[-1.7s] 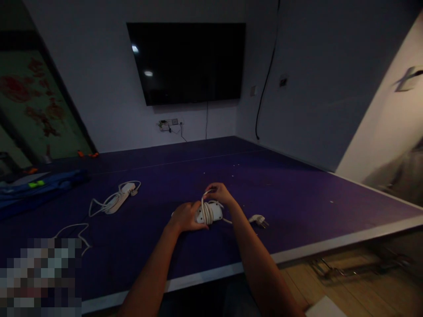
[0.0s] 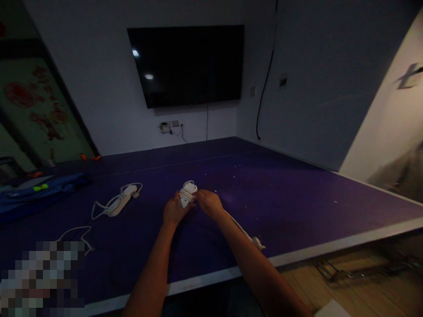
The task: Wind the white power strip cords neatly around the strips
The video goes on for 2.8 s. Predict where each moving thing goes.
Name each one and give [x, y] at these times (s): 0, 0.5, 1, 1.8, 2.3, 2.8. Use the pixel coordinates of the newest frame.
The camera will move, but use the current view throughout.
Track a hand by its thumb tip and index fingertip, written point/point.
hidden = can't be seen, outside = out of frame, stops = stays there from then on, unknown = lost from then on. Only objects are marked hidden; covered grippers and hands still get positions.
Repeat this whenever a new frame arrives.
wide white power strip with cord: [187, 195] [178, 193] [191, 199] [212, 213] [199, 199] [174, 189]
left hand: [191, 202]/[177, 192] [185, 198]/[173, 198] [194, 208]/[184, 197] [214, 232]/[205, 208] [204, 211]/[189, 194] [182, 195]/[166, 190]
right hand: [197, 199]/[192, 197] [195, 199]/[194, 196] [207, 186]/[206, 180] [205, 192]/[204, 189] [200, 200]/[195, 197] [200, 205]/[195, 205]

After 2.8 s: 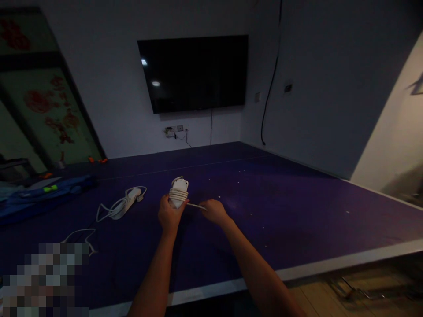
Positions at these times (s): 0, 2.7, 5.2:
wide white power strip with cord: [178, 194] [196, 203] hidden
right hand: [203, 210]/[199, 210] [198, 199]/[204, 193] unknown

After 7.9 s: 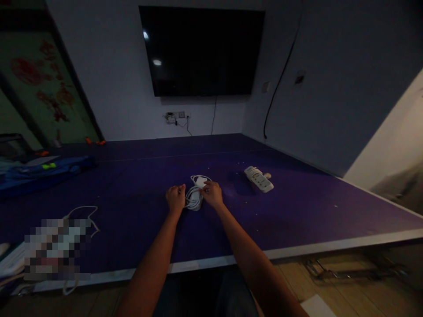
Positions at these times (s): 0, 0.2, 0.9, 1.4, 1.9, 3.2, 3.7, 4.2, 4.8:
left hand: [183, 185]/[184, 188] [181, 184]/[181, 189] [188, 181]/[185, 174] [185, 182]/[183, 177] [174, 178]/[187, 176] [189, 184]/[187, 181] [190, 185]/[193, 182] [195, 184]/[193, 177] [185, 185]/[183, 185]
right hand: [200, 189]/[201, 192] [202, 184]/[201, 187] [207, 182]/[205, 184] [197, 186]/[200, 177] [200, 187]/[204, 178] [190, 192]/[193, 188] [193, 191]/[198, 185] [204, 185]/[210, 182] [197, 186]/[199, 179]

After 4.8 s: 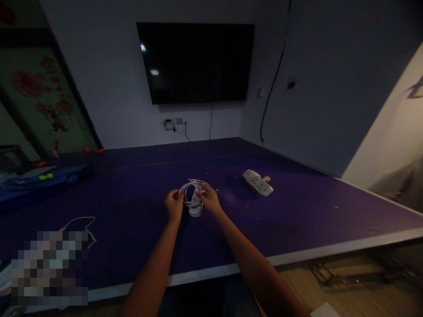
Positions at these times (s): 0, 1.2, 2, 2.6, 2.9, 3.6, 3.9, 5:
slim white power strip with cord: [196, 201] [169, 187] [168, 196] stops
left hand: [184, 192]/[182, 192] [173, 194]/[161, 189] [183, 186]/[187, 188] [182, 188]/[182, 188] [187, 190]/[186, 190] [184, 191]/[184, 185] [186, 192]/[185, 184] [190, 193]/[193, 188]
right hand: [197, 193]/[198, 185] [229, 181]/[231, 183] [199, 194]/[198, 192] [202, 193]/[200, 193] [202, 194]/[198, 194] [195, 194]/[192, 190] [199, 189]/[204, 180] [198, 195]/[207, 183]

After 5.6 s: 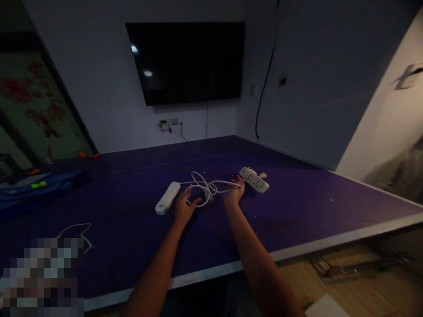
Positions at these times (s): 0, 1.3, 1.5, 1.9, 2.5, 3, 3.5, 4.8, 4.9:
slim white power strip with cord: [168, 198] [170, 195] [171, 195] [168, 188] [138, 190] [184, 180] [180, 181] [191, 200] [192, 200]
left hand: [201, 199]/[193, 187] [189, 196]/[184, 185] [178, 199]/[169, 190] [169, 195]/[157, 190] [145, 196]/[136, 195] [185, 194]/[173, 182] [180, 193]/[169, 183] [203, 208]/[188, 197] [204, 209]/[189, 198]

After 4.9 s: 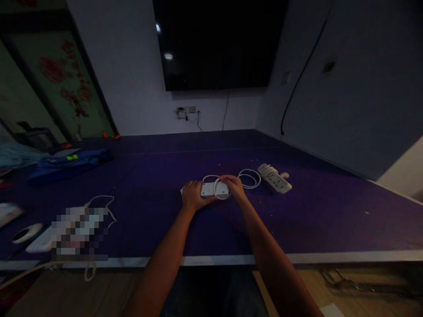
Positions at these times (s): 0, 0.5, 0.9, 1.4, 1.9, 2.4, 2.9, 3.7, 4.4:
slim white power strip with cord: [206, 189] [204, 179] [184, 174] [183, 181] [197, 185] [211, 189] [178, 142] [207, 190] [165, 174]
left hand: [218, 200]/[203, 188] [204, 183]/[198, 182] [187, 177]/[178, 179] [191, 179]/[178, 181] [206, 191]/[196, 183] [209, 190]/[205, 188] [173, 135]/[177, 150] [197, 176]/[202, 181] [163, 168]/[160, 171]
right hand: [221, 179]/[219, 181] [214, 185]/[211, 182] [223, 183]/[219, 182] [210, 186]/[205, 184] [212, 180]/[212, 179] [213, 180]/[212, 183] [202, 197]/[204, 195] [215, 164]/[214, 163] [248, 190]/[247, 188]

